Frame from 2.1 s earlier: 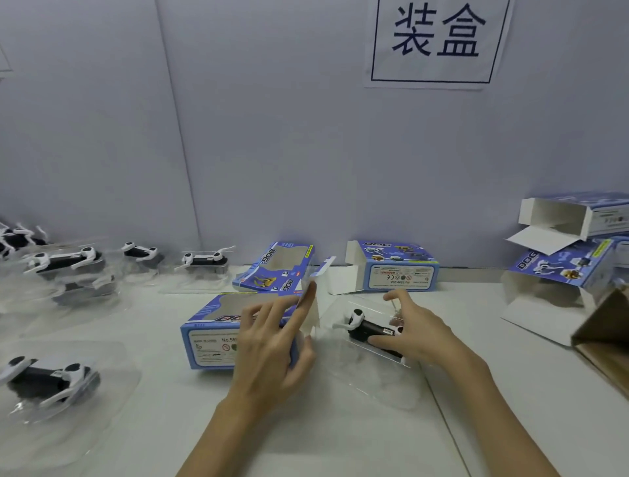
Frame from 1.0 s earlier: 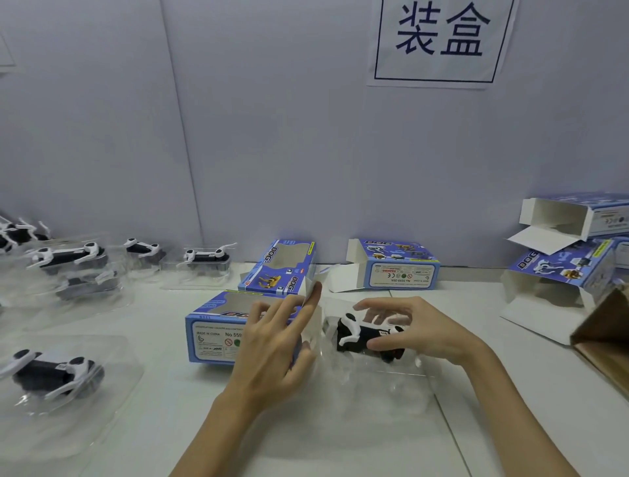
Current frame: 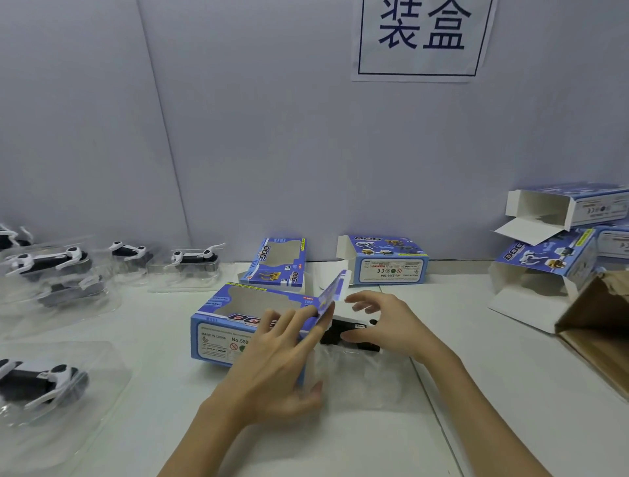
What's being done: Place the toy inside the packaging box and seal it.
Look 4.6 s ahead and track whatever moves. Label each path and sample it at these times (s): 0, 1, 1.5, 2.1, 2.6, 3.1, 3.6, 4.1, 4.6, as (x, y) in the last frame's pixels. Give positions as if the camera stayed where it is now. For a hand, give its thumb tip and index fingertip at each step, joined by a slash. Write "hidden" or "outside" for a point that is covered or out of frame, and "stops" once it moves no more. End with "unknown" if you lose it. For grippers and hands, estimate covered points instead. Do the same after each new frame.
blue DOG toy box: (255, 327) (257, 326) (258, 331) (265, 332) (269, 332) (274, 322) (293, 321) (316, 329) (330, 342)
black and white robot dog in clear tray: (349, 334) (340, 331) (338, 336) (330, 335) (301, 318) (307, 325) (308, 310) (305, 277) (326, 290)
left hand: (324, 380)/(330, 305) (322, 379)/(321, 300) (326, 379)/(322, 299) (337, 384)/(329, 300) (346, 355)/(323, 282) (303, 338)/(301, 269) (340, 358)/(290, 259) (288, 291)/(271, 256) (314, 308)/(307, 289)
right hand: (344, 335)/(346, 298) (333, 335)/(351, 304) (329, 336)/(342, 313) (345, 309)/(348, 290) (349, 299)/(336, 285) (333, 290)/(331, 289) (338, 281)/(328, 274) (331, 282)/(344, 239) (367, 269)/(348, 279)

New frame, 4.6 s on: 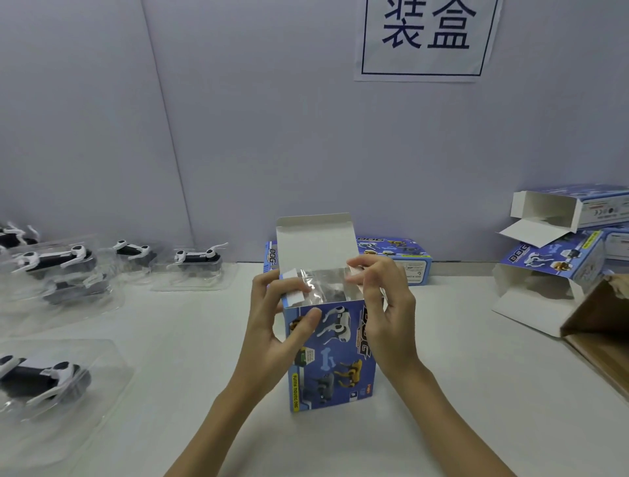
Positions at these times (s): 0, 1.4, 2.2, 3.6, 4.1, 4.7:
blue DOG toy box: (329, 342) (332, 341) (323, 340) (265, 322) stops
left hand: (314, 308)/(307, 290) (314, 303)/(298, 271) (296, 292)/(291, 271) (323, 346)/(292, 269) (324, 346)/(296, 271) (325, 338)/(310, 279)
right hand: (367, 270)/(349, 280) (394, 267)/(363, 264) (346, 275)/(342, 267) (317, 297)/(315, 262) (314, 302)/(314, 262) (315, 299)/(308, 261)

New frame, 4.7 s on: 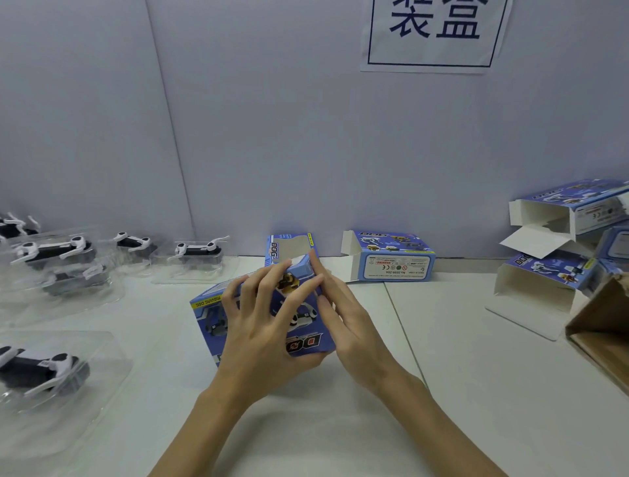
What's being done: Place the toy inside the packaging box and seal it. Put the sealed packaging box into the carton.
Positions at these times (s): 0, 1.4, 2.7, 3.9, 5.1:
blue DOG toy box: (267, 314) (256, 303) (286, 321) hidden hidden
blue DOG toy box: (291, 248) (291, 248) (291, 248) (291, 248) (321, 329)
left hand: (327, 333)/(313, 272) (316, 304)/(284, 258) (269, 307)/(273, 286) (240, 274)/(286, 297) (304, 316)/(261, 248)
right hand: (317, 293)/(311, 255) (317, 288)/(303, 259) (336, 322)/(320, 258) (534, 150)/(459, 141) (369, 223)/(357, 230)

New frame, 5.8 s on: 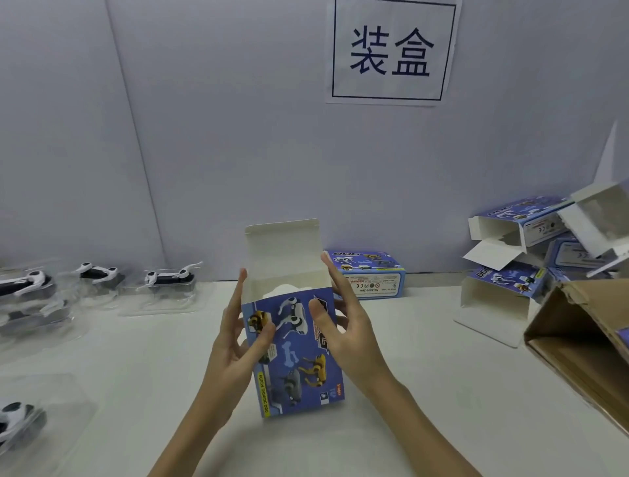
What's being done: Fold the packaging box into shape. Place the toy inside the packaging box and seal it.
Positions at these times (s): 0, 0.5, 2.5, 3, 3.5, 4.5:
blue DOG toy box: (294, 342) (302, 354) hidden hidden (228, 318) (208, 316)
black and white robot dog in clear tray: (12, 429) (12, 429) (12, 429) (25, 414) (240, 248) (334, 327)
left hand: (268, 324)/(241, 275) (278, 309)/(277, 313) unknown
right hand: (312, 299)/(326, 256) (330, 289)/(324, 291) (192, 329)/(197, 326) (54, 418)/(75, 382) (252, 271)/(260, 249) (346, 344)/(343, 315)

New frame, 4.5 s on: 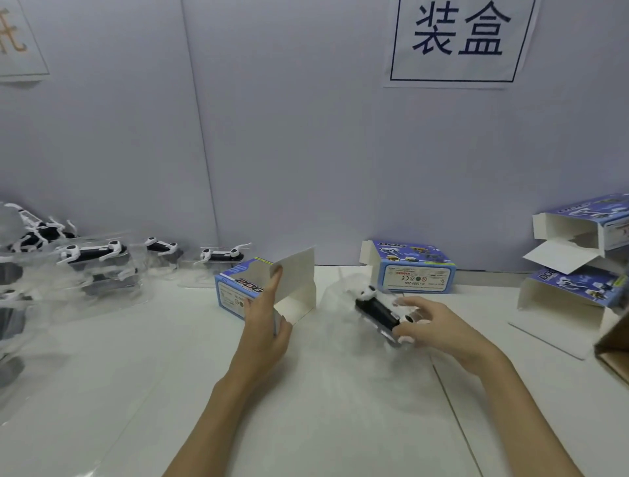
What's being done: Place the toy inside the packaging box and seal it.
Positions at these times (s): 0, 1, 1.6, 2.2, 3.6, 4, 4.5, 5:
blue DOG toy box: (260, 292) (277, 292) (278, 293) (277, 292) (327, 322) (343, 332) (347, 331) (344, 326)
black and white robot dog in clear tray: (381, 316) (350, 322) (343, 322) (334, 323) (322, 274) (341, 284) hidden hidden
left hand: (283, 320)/(280, 268) (300, 336)/(298, 275) (291, 342)/(313, 275) (301, 315)/(308, 274) (312, 294)/(278, 250) (331, 297)/(328, 281) (333, 299)/(313, 270) (328, 304)/(307, 263)
right hand: (392, 333)/(390, 304) (365, 329)/(368, 297) (358, 327)/(346, 311) (347, 328)/(323, 324) (350, 288)/(363, 247) (380, 273)/(364, 277) (407, 272)/(372, 268) (367, 279)/(374, 267)

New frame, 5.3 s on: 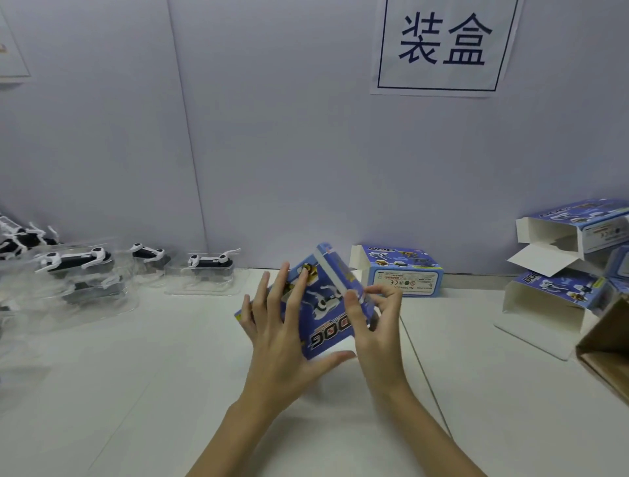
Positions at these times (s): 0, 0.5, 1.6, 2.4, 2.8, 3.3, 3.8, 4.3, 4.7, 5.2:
blue DOG toy box: (305, 305) (287, 322) (288, 321) (291, 310) (292, 311) (294, 309) (293, 309) (288, 308) (291, 305) (317, 313)
left hand: (350, 342)/(303, 272) (317, 356)/(309, 285) (323, 352)/(314, 285) (333, 344)/(305, 272) (330, 350)/(297, 274) (336, 343)/(298, 271) (330, 347)/(295, 275) (330, 345)/(295, 270) (332, 345)/(297, 271) (305, 330)/(302, 295)
right hand: (350, 296)/(364, 288) (332, 305)/(344, 290) (336, 306)/(340, 270) (333, 304)/(331, 266) (321, 313)/(326, 267) (334, 301)/(329, 265) (327, 308)/(320, 266) (315, 316)/(320, 267) (316, 315)/(317, 271) (340, 313)/(351, 264)

